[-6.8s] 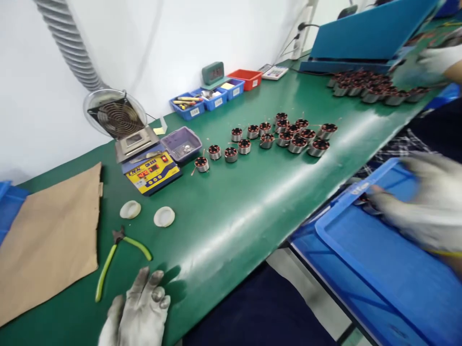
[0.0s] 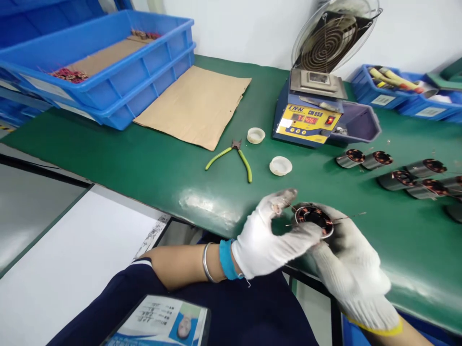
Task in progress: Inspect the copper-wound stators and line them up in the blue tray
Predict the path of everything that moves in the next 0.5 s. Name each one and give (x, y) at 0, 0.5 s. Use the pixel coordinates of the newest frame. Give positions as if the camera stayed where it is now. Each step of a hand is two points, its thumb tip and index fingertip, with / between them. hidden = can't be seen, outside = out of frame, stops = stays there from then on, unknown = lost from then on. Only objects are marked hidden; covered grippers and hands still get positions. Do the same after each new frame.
copper-wound stator: (313, 224) (323, 178)
left hand: (320, 226)/(304, 201) (290, 208)/(275, 197)
right hand: (295, 226)/(302, 206) (307, 183)/(321, 170)

